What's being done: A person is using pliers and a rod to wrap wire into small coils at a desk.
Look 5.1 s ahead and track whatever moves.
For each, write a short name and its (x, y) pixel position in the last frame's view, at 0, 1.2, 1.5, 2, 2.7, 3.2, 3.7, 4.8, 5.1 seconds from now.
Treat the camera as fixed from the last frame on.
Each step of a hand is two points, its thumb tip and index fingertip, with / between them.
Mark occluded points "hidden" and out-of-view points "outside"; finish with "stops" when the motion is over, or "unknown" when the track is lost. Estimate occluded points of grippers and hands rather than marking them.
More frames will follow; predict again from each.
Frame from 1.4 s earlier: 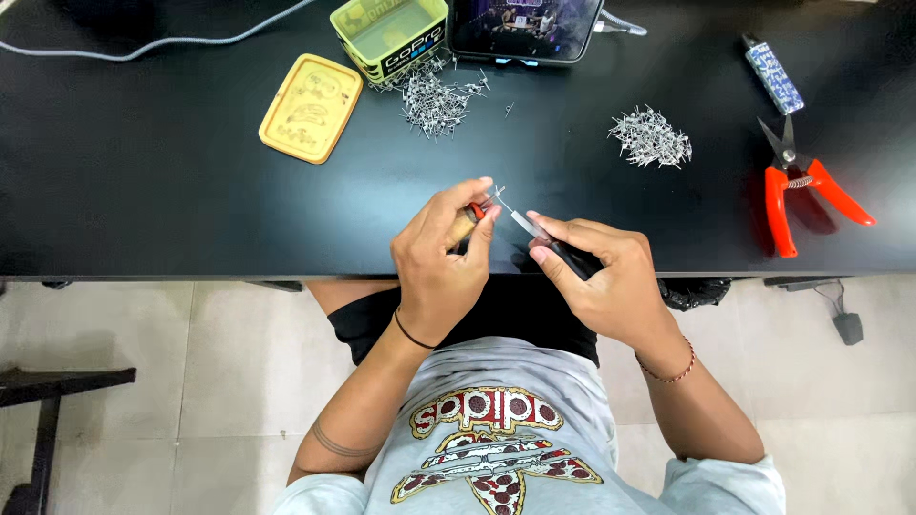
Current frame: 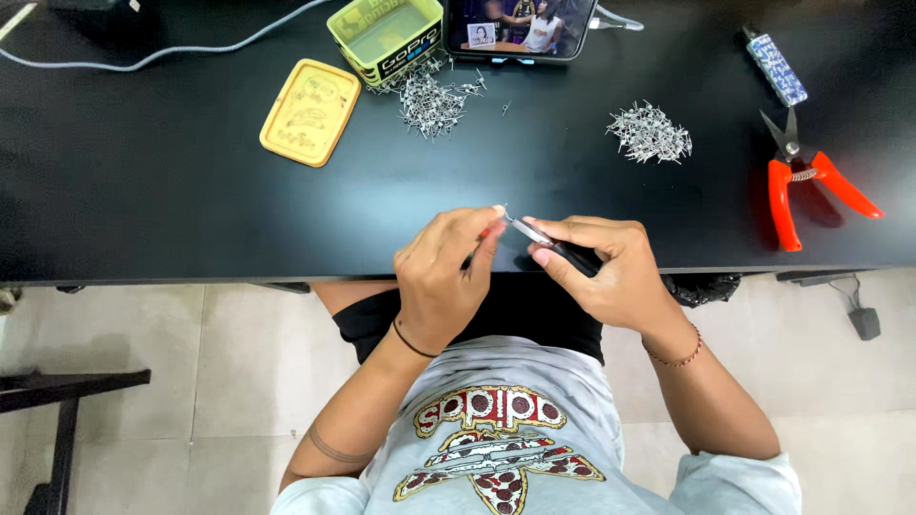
black-handled pliers: (550, 245) (557, 249) (557, 254) (557, 250) (562, 256) (560, 262) (587, 326) (590, 302) (621, 210)
wooden-handled winding rod: (474, 240) (473, 245) (485, 264) (468, 246) (461, 256) (460, 261) (464, 305) (453, 253) (431, 199)
small silver wire piece: (507, 216) (509, 219) (510, 234) (508, 221) (504, 234) (505, 239) (496, 317) hidden hidden
left hand: (501, 224)/(502, 204) (508, 232)/(502, 214) (489, 234)/(510, 229) (499, 222)/(500, 214) (493, 242)/(492, 229) (494, 242)/(500, 250) (501, 312)/(499, 315) (491, 229)/(487, 236) (451, 181)/(395, 111)
right hand: (536, 251)/(525, 226) (541, 256)/(529, 233) (539, 262)/(527, 239) (540, 258)/(528, 235) (541, 264)/(537, 233) (541, 270)/(537, 242) (571, 328)/(564, 297) (567, 294)/(573, 264) (612, 214)/(614, 207)

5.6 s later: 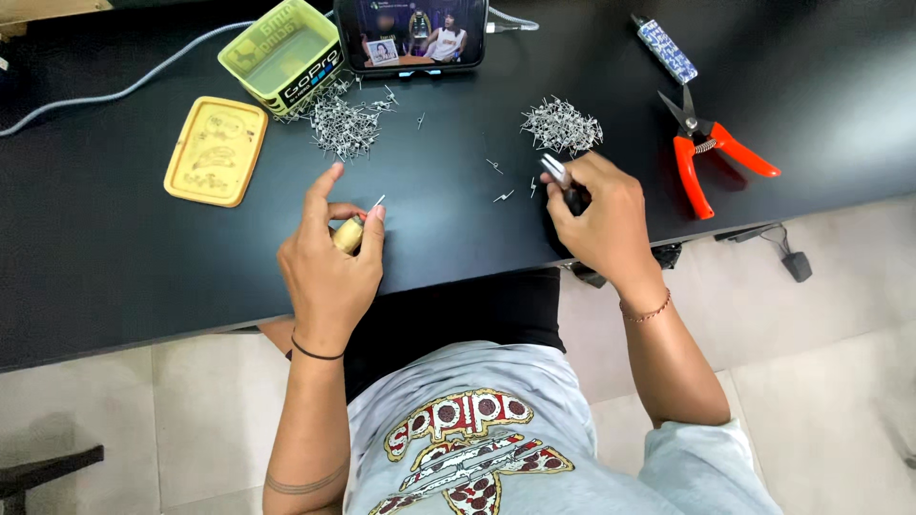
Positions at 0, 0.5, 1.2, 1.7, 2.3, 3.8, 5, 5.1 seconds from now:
black-handled pliers: (565, 183) (545, 184) (512, 253) (489, 236) (481, 260) (484, 253) (466, 253) (466, 252)
wooden-handled winding rod: (351, 233) (383, 257) (418, 277) (379, 276) (370, 273) (373, 271) (378, 256) (377, 257)
small silver wire piece: (532, 186) (522, 185) (459, 245) (416, 244) (411, 239) (408, 238) (411, 221) (410, 221)
left hand: (373, 211)/(339, 168) (413, 241)/(410, 209) (462, 256)/(458, 234) (414, 249)/(410, 237) (399, 248)/(402, 233) (394, 237)/(390, 225) (403, 234)/(399, 214) (403, 229)/(400, 212)
right hand: (550, 188)/(554, 193) (532, 185)/(538, 189) (464, 249)/(467, 248) (473, 254)/(471, 229) (455, 275)/(450, 242) (469, 261)/(457, 229) (455, 261)/(443, 238) (456, 261)/(443, 239)

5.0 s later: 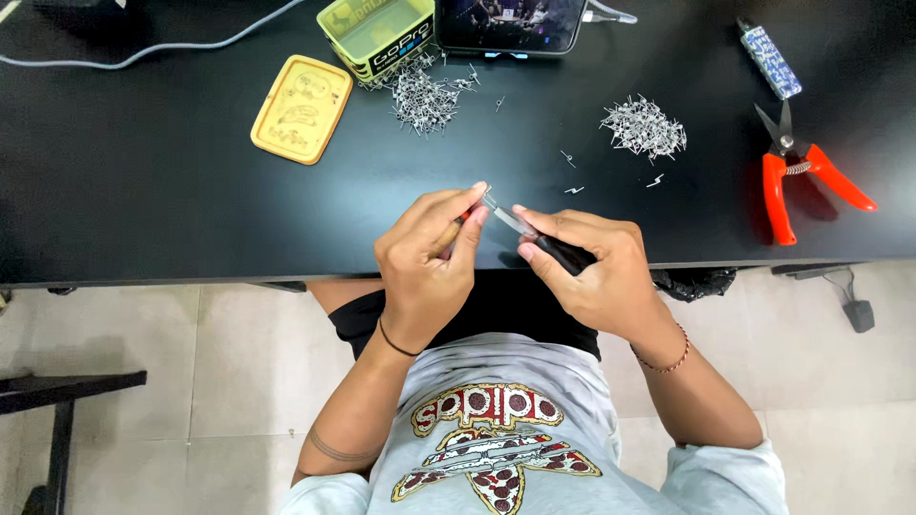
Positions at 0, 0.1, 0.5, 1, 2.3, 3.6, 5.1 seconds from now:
black-handled pliers: (538, 239) (538, 239) (540, 239) (544, 244) (548, 247) (563, 244) (575, 253)
wooden-handled winding rod: (452, 229) (451, 229) (455, 224) (457, 245) (465, 253) (466, 247) (463, 258)
small silver wire piece: (488, 199) (487, 199) (487, 196) (492, 209) (501, 219) (503, 212) (499, 222)
left hand: (479, 210)/(481, 190) (481, 206)/(482, 188) (481, 201)/(477, 189) (470, 215)/(485, 205) (486, 226)/(494, 217) (492, 217)/(495, 207) (489, 231)/(480, 208)
right hand: (525, 245)/(517, 220) (526, 246)/(517, 222) (528, 245)/(517, 221) (531, 247)/(517, 222) (538, 256)/(526, 233) (561, 239)/(553, 222) (566, 252)/(558, 234)

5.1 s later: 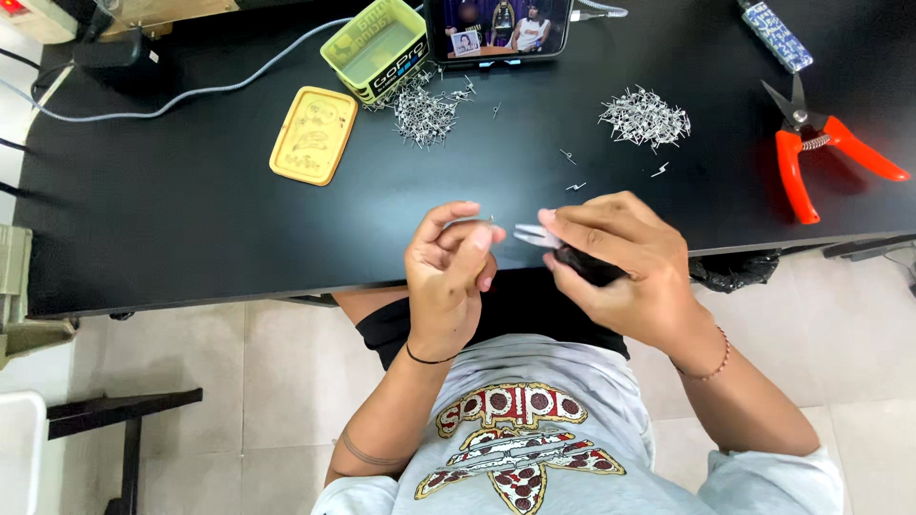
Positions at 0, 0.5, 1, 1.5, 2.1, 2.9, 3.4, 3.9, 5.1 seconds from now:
black-handled pliers: (563, 248) (589, 315) (557, 349) (590, 293) (606, 192) (588, 191) (643, 191) (594, 217) (522, 97)
wooden-handled winding rod: (461, 260) (457, 324) (465, 344) (409, 216) (430, 227) (458, 246) (496, 269) (498, 266) (413, 221)
small silver wire piece: (492, 223) (481, 344) (491, 367) hidden hidden hidden hidden hidden hidden
small silver wire piece: (575, 186) (575, 186) (575, 186) (575, 186) (575, 186) (575, 186) (582, 196) (530, 232) (423, 184)
left hand: (483, 233)/(474, 212) (486, 350)/(482, 313) (497, 369)/(494, 340) (430, 192)/(383, 137) (458, 207)/(458, 188) (489, 233)/(486, 209) (529, 254)/(537, 224) (528, 257)/(534, 228) (437, 203)/(442, 181)
right hand: (556, 247)/(543, 230) (574, 312)/(562, 284) (551, 355)/(538, 338) (573, 286)/(575, 272) (590, 194)/(600, 199) (583, 202)/(576, 195) (593, 199)/(595, 196) (536, 242)/(549, 229) (510, 103)/(526, 115)

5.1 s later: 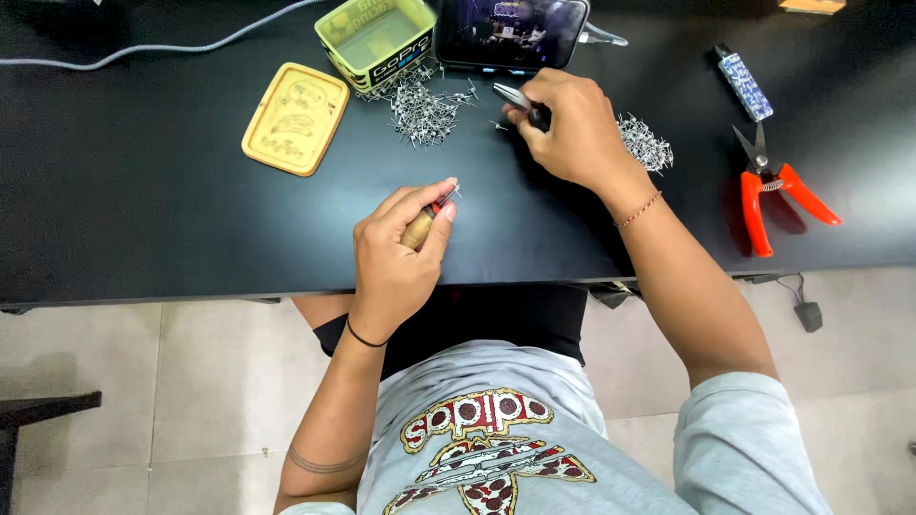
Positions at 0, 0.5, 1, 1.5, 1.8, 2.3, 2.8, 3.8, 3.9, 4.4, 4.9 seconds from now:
black-handled pliers: (528, 107) (554, 97) hidden hidden hidden hidden hidden (538, 292) (536, 291) (530, 293) (528, 292)
wooden-handled winding rod: (421, 225) (420, 227) (422, 227) (425, 224) (428, 220) (431, 224) (435, 249) (425, 294) (426, 294) (427, 293) (420, 286)
small silver wire piece: (457, 190) (455, 195) (453, 207) (463, 208) (467, 205) (473, 212) (479, 230) (476, 277) stops
left hand: (449, 208)/(455, 185) (448, 209)/(452, 186) (450, 211)/(456, 189) (452, 210)/(460, 191) (454, 206)/(461, 186) (460, 209)/(468, 188) (476, 232)/(475, 205) (466, 273)/(461, 248) (467, 275)/(465, 256) (469, 268)/(478, 270) (461, 261)/(469, 269)
right hand: (515, 111)/(531, 126) (550, 107)/(528, 111) (628, 161)/(622, 141) (611, 192)/(610, 176) (611, 217)/(612, 197) (602, 262)/(604, 225) (582, 318)/(585, 266) (514, 300)/(516, 282) (510, 300)/(513, 279) (506, 294)/(507, 281) (511, 301)/(502, 280)

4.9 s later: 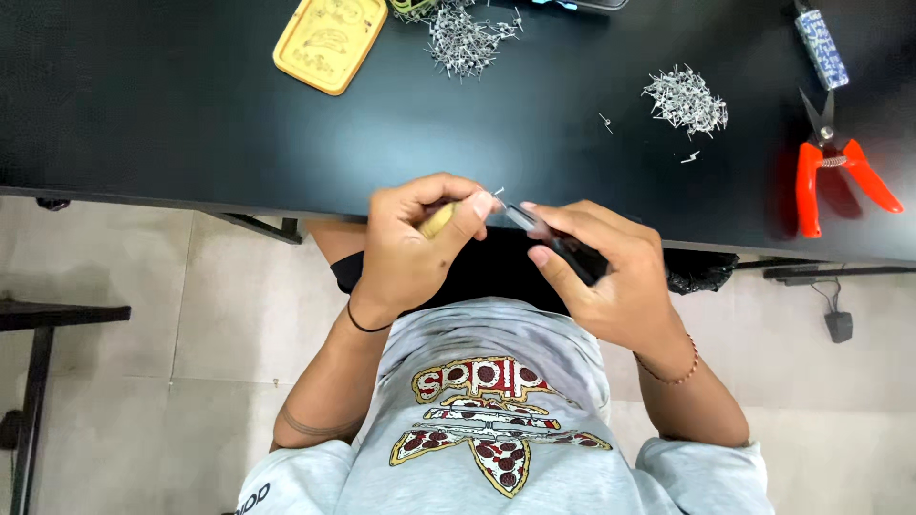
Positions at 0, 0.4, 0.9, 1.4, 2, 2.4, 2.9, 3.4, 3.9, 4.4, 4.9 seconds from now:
black-handled pliers: (552, 236) (562, 227) (555, 228) (547, 217) (555, 215) (559, 218) (559, 219) (562, 224) (566, 223) (584, 219) (633, 161)
wooden-handled winding rod: (441, 217) (437, 210) (449, 222) (458, 198) (470, 185) (466, 200) (466, 205) (472, 214) (473, 214) (477, 209) (441, 143)
small silver wire piece: (498, 200) (490, 172) (504, 189) (506, 169) (508, 166) (514, 172) (516, 180) (520, 188) (526, 184) (524, 177) hidden
left hand: (486, 196)/(493, 205) (481, 182)/(495, 169) (506, 209)/(505, 184) (498, 178)/(502, 154) (497, 170)/(503, 152) (512, 191)/(496, 150) (504, 193)/(508, 171) (502, 193)/(512, 183) (519, 189)/(521, 174) (515, 180)/(520, 171) (462, 117)/(414, 28)
right hand: (533, 243)/(526, 221) (541, 229)/(538, 210) (529, 230)/(531, 210) (537, 223)/(533, 208) (545, 218)/(534, 208) (551, 220)/(535, 209) (548, 220)/(537, 212) (551, 227)/(540, 217) (555, 228)/(544, 216) (571, 224)/(564, 198) (622, 167)/(625, 168)

